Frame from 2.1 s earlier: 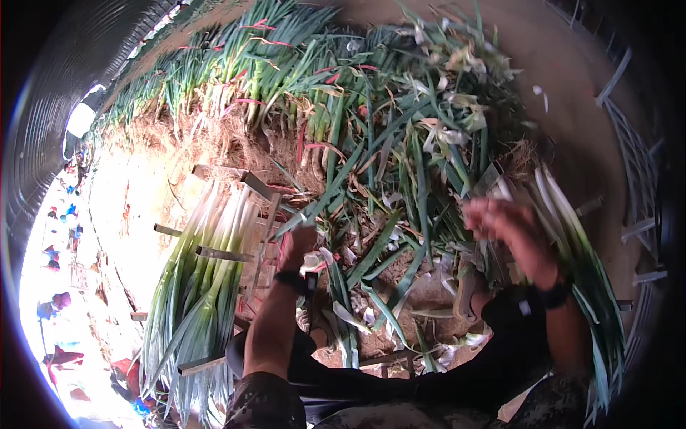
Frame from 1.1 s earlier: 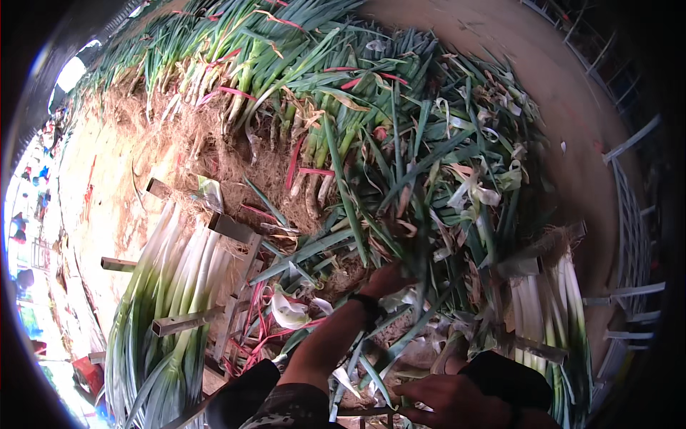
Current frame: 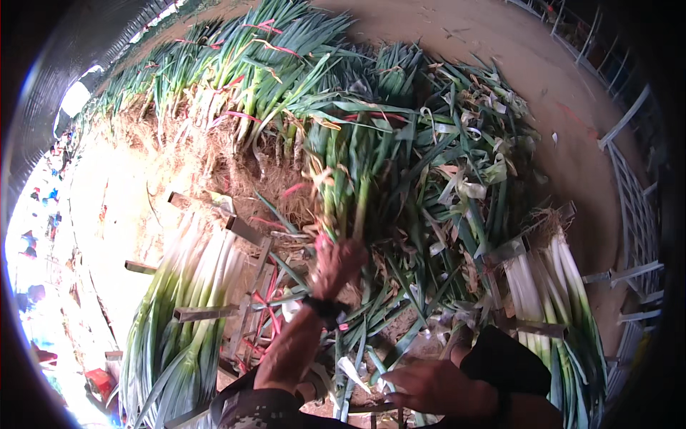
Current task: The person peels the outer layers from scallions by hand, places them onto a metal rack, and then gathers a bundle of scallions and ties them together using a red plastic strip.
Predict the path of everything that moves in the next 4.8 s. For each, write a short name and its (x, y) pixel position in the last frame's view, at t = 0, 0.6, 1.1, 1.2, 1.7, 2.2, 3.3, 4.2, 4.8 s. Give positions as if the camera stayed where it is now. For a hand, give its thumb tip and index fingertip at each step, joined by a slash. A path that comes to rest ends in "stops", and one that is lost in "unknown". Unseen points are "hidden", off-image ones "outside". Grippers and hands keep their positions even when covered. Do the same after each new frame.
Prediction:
large bundle of unpeeled scallions: (352, 172) (337, 248) (343, 247) stops
red plastic strip: (370, 116) (339, 239) (347, 222) (365, 219) (353, 210) (322, 230) (320, 225) (190, 221) outside
left hand: (361, 255)/(356, 255) (353, 326)/(351, 323) (331, 246)/(323, 254) (339, 231)/(338, 242) (321, 233)/(325, 238) (364, 257)/(369, 264) (281, 238)/(285, 250) (46, 341)/(64, 333) (263, 424)/(260, 423)
right hand: (392, 395)/(388, 378) (366, 420)/(362, 406) (381, 413)/(384, 398) (386, 414)/(389, 399) (395, 363)/(390, 355) (353, 235)/(352, 226) (402, 227)/(404, 226) (394, 293)/(394, 292) (500, 351)/(493, 329)

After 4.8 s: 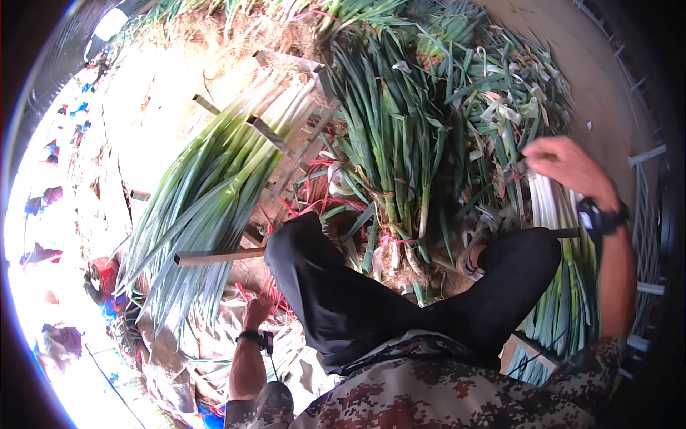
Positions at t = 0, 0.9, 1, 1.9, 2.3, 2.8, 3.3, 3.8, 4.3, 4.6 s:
large bundle of unpeeled scallions: (391, 145) (391, 145) (384, 146) (423, 113) (412, 139) (408, 131) (396, 140) (386, 140) (368, 143) (384, 137)
red plastic strip: hidden (388, 248) (392, 248) (405, 235) (412, 227) (410, 226) (410, 226) (407, 223) hidden hidden
left hand: (272, 301)/(267, 303) (377, 224)/(379, 229) (378, 224)/(380, 230) (424, 157)/(430, 168) (378, 181)/(383, 187) (361, 231)/(355, 237) (379, 210)/(377, 217) (367, 197)/(378, 197) (344, 199)/(360, 197) (360, 176)/(372, 171)
right hand: (534, 165)/(527, 155) (469, 148)/(457, 150) (472, 148)/(459, 151) (454, 190)/(450, 185) (461, 170)/(457, 167) (432, 177)/(431, 175) (437, 200)/(447, 193) (427, 189)/(426, 190) (398, 203)/(405, 191) (412, 188)/(435, 159)

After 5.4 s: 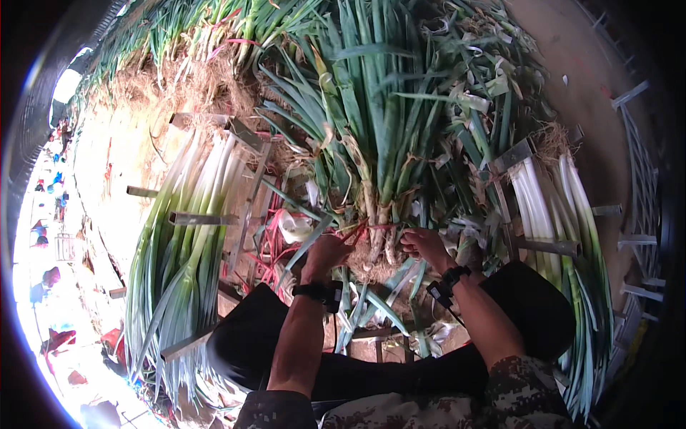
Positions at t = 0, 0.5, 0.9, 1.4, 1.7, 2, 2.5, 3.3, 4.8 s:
large bundle of unpeeled scallions: (377, 134) (377, 134) (377, 134) (377, 134) (377, 134) (377, 134) (377, 134) (368, 137) (352, 135)
red plastic strip: (370, 227) (351, 229) (339, 223) (334, 229) (333, 220) (329, 226) (329, 230) (341, 230) (176, 368)
left hand: (353, 251)/(341, 253) (338, 229)/(334, 237) (334, 221)/(334, 227) (330, 236)/(328, 246) (338, 250)/(337, 255) (310, 213)/(325, 219) (271, 197)/(290, 189) (379, 216)/(375, 205) (167, 364)/(199, 361)
right hand: (404, 233)/(400, 232) (380, 228)/(376, 231) (356, 225)/(357, 219) (365, 215)/(368, 215) (357, 177)/(355, 179) (361, 192)/(358, 185) (382, 232)/(382, 228) (402, 225)/(384, 213) (451, 267)/(433, 243)

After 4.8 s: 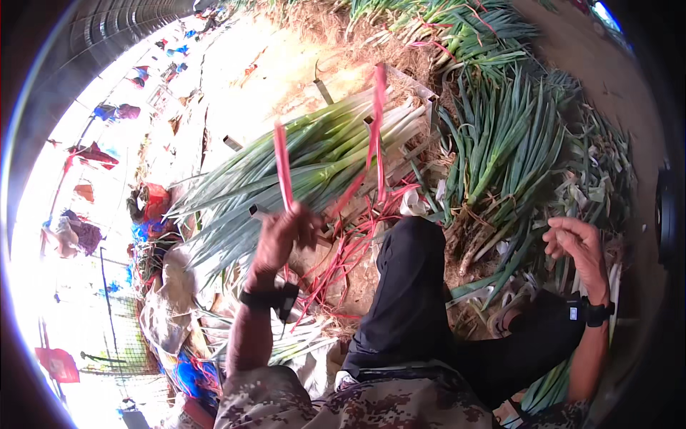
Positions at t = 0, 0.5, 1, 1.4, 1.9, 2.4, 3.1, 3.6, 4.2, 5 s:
red plastic strip: (348, 193) (312, 286) hidden hidden hidden hidden hidden hidden hidden hidden
single thick scallion: hidden hidden hidden hidden (560, 158) (579, 152) (558, 123) (514, 130) (463, 109) (488, 118)
left hand: (294, 202)/(317, 224) (290, 263)/(294, 262) (476, 193)/(478, 191) (451, 252)/(440, 239) (540, 244)/(540, 228) (479, 196)/(480, 180) (490, 195)/(483, 190) (520, 153)/(521, 153) (489, 115)/(495, 115) (506, 137)/(507, 142)
right hand: (563, 230)/(552, 223) (608, 191)/(584, 165) (599, 202)/(588, 189) (604, 213)/(593, 198) (578, 192)/(575, 185) (565, 169)/(557, 156) (570, 164)/(546, 146) (524, 185)/(511, 188) (504, 224)/(506, 231) (501, 200)/(508, 191)

